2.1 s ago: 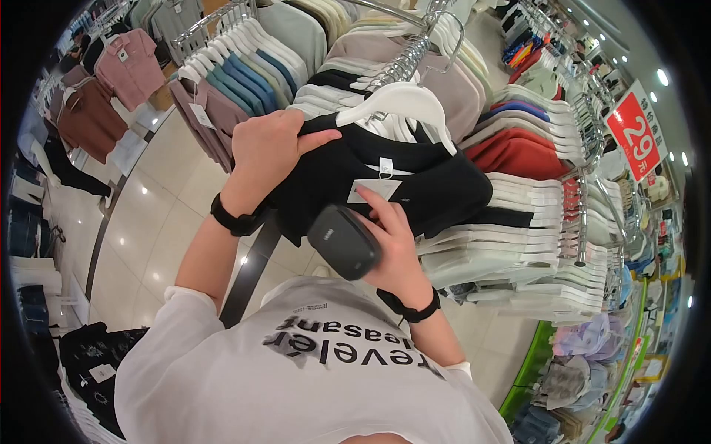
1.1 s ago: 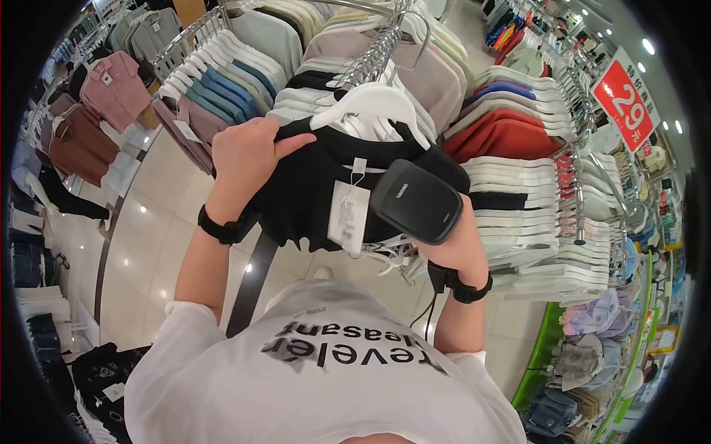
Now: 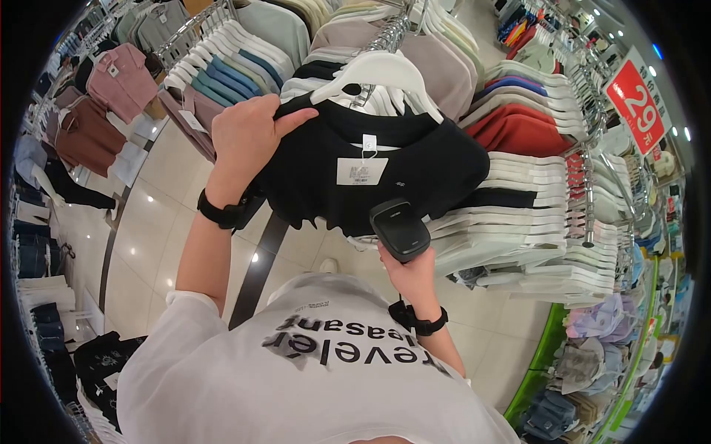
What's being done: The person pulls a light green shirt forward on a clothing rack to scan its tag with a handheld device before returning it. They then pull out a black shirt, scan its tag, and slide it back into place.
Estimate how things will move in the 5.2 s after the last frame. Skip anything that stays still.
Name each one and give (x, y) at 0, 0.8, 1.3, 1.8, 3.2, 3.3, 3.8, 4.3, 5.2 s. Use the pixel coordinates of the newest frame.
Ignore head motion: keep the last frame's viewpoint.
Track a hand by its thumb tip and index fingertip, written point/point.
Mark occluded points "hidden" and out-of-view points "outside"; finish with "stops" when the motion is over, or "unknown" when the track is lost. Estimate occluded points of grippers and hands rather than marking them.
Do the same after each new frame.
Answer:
black handheld barcode scanner: (400, 229) (457, 225) (437, 225) (425, 226) (415, 236) (418, 236) (432, 236) (388, 252) (425, 242)
black T-shirt on white hanger: (364, 172) (350, 187) (331, 206) (330, 205) (337, 200) (336, 201) (326, 214) (327, 204) (325, 210)
left hand: (315, 116)/(265, 125) (297, 138)/(252, 138) (286, 162)/(250, 158) (290, 165)/(258, 160) (281, 192)/(283, 183) (278, 186)/(281, 187) (255, 173)/(260, 184) (276, 212)/(274, 198) (250, 201)/(250, 191)
right hand: (383, 244)/(383, 241) (428, 234)/(452, 212) (414, 241)/(429, 216) (406, 237)/(416, 222) (397, 246)/(402, 226) (399, 246)/(403, 227) (418, 255)/(419, 229) (377, 268)/(383, 251) (410, 259)/(413, 237)

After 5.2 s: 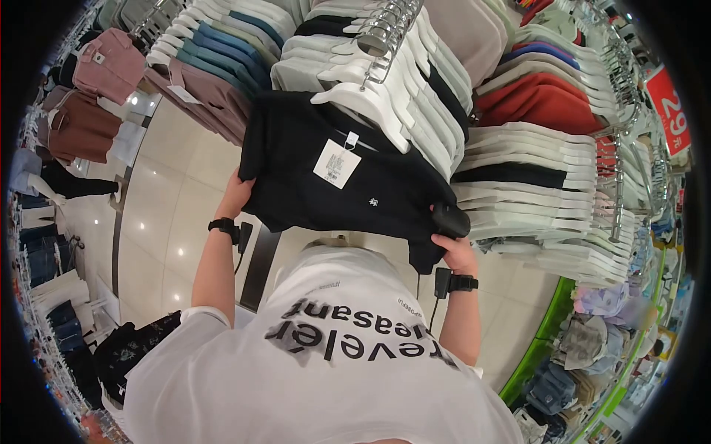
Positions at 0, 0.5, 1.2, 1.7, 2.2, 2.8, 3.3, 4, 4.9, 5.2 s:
black handheld barcode scanner: (450, 220) (424, 231) (447, 240) (481, 223) (510, 170) (496, 100) (461, 94) (478, 90) (450, 86) (452, 87)
black T-shirt on white hanger: (339, 181) (336, 170) (367, 170) stops
black T-shirt on white hanger: hidden hidden (444, 82) (444, 82) (444, 82) (444, 82) (444, 82) (436, 71) (446, 68) (434, 67)
left hand: (254, 176)/(253, 164) (251, 179)/(251, 171) (334, 100)/(317, 73) (400, 84)/(380, 60) (399, 76)/(369, 58) (399, 73)/(371, 49) (392, 79)/(370, 49) (392, 81)/(369, 49) (392, 80)/(373, 47) (398, 75)/(379, 55)
right hand: (433, 239)/(437, 214) (416, 248)/(420, 233) (437, 260)/(441, 247) (460, 235)/(465, 227) (490, 181)/(494, 173) (482, 109)/(480, 104) (454, 109)/(450, 100) (471, 105)/(467, 96) (449, 108)/(445, 87) (448, 106)/(446, 84)

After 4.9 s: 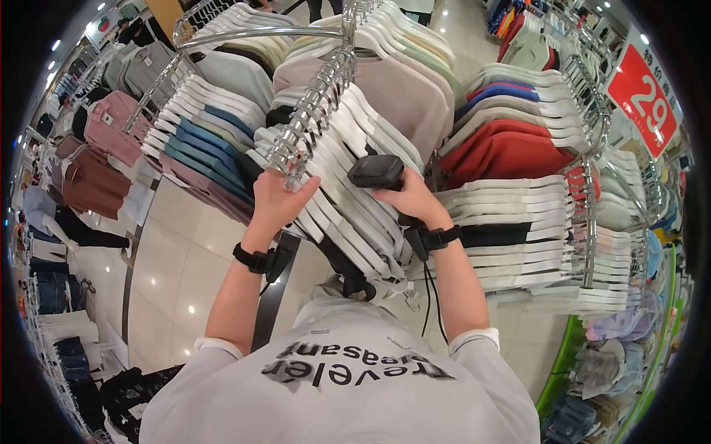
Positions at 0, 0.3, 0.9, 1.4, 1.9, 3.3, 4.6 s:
black handheld barcode scanner: (377, 172) (378, 173) (410, 191) (490, 263) (583, 358) (603, 370) (564, 270)
black T-shirt on white hanger: (372, 154) (360, 157) (365, 159) (414, 214) (480, 232) (452, 294) (396, 247)
left hand: (315, 183)/(298, 153) (315, 179)/(301, 161) (314, 186)/(297, 156) (317, 181)/(298, 173) (322, 171)/(305, 158) (352, 325)/(379, 289) (269, 245)/(283, 263)
right hand: (376, 196)/(374, 173) (375, 193)/(374, 171) (402, 214)/(406, 192) (468, 282)/(486, 258) (550, 361)/(574, 335) (567, 392)/(582, 352) (534, 299)/(537, 258)

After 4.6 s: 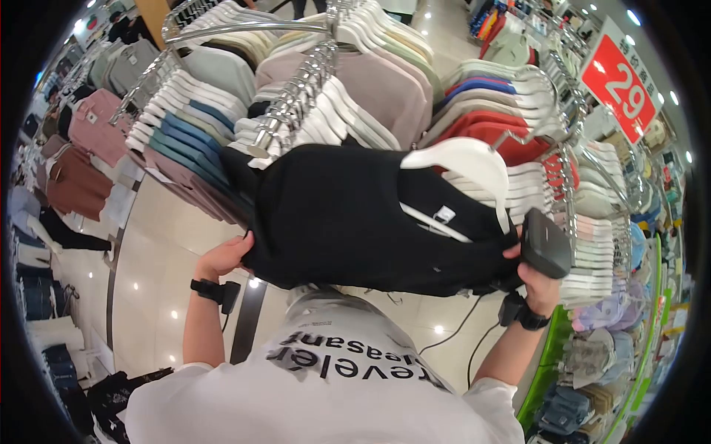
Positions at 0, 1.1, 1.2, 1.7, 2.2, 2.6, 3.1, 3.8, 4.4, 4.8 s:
black handheld barcode scanner: (545, 243) (353, 238) (346, 233) (350, 242) (372, 265) (370, 276) (358, 274) stops
black T-shirt on white hanger: (378, 228) (292, 240) (291, 240) (294, 235) (300, 239) (301, 237) (307, 239) stops
left hand: (252, 233)/(265, 252) (263, 209)/(250, 187) (267, 202)/(256, 183) (277, 188)/(266, 171) (275, 198)/(264, 187) (272, 194)/(259, 181) (274, 201)/(267, 199) (292, 221)/(289, 208) (268, 196)/(275, 199) (256, 192)/(265, 198)
right hand: (518, 272)/(517, 234) (347, 257)/(346, 239) (339, 252)/(339, 236) (345, 260)/(345, 237) (361, 280)/(368, 247) (359, 296)/(361, 267) (351, 296)/(352, 275) (354, 294)/(355, 274) stops

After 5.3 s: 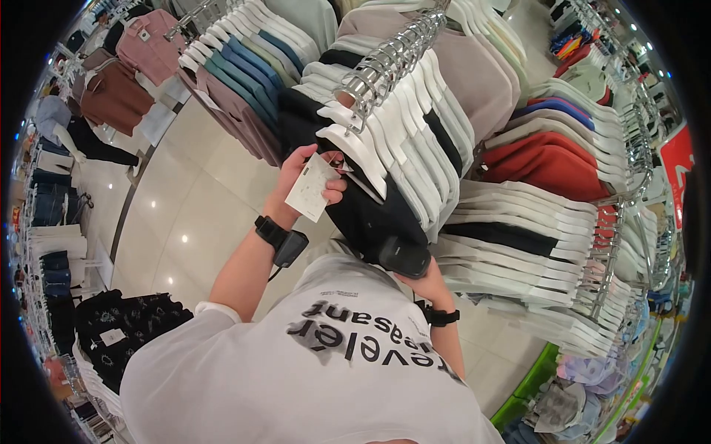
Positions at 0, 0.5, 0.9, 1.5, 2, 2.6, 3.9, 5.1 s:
black handheld barcode scanner: (404, 256) (406, 257) (409, 256) (410, 257) (422, 258) (468, 261) (540, 292) (537, 294)
black T-shirt on white hanger: (360, 211) (365, 216) (364, 215) (356, 208) (362, 213) (366, 223) (408, 211) (419, 213)
left hand: (313, 146)/(337, 155) (348, 185)/(341, 182) (336, 184)/(340, 181) (315, 164)/(304, 132) (317, 158)/(304, 142) (323, 174)/(285, 166) (322, 123)/(284, 125) (340, 135)/(330, 120)
right hand: (393, 275)/(398, 254) (396, 274)/(399, 255) (399, 274)/(402, 255) (399, 275)/(403, 257) (409, 275)/(416, 255) (445, 277)/(460, 256) (519, 303)/(536, 272) (517, 301)/(537, 277)

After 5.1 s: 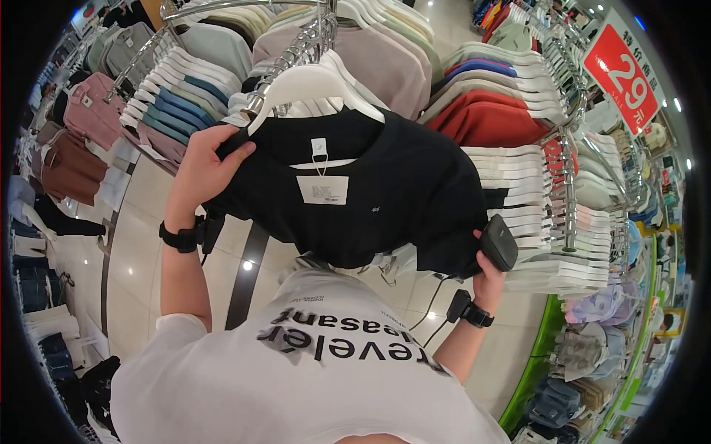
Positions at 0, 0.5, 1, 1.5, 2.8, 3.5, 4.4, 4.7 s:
black handheld barcode scanner: (499, 243) (470, 238) (421, 246) (401, 209) (503, 246) (485, 240) (511, 222) (517, 219)
black T-shirt on white hanger: (342, 196) (342, 190) (355, 186) (362, 186) (352, 208) (355, 222) (363, 201) (369, 196)
left hand: (252, 147)/(242, 137) (269, 139)/(258, 131) (280, 135)/(268, 126) (282, 131)/(270, 120) (293, 155)/(283, 139) (282, 192)/(270, 169) (288, 196)/(287, 178) (275, 175)/(277, 176)
right hand: (480, 256)/(494, 227) (451, 245)/(460, 236) (412, 253)/(420, 235) (384, 228)/(391, 212) (472, 246)/(505, 201) (458, 256)/(472, 228) (483, 235)/(495, 215) (490, 233)/(500, 206)

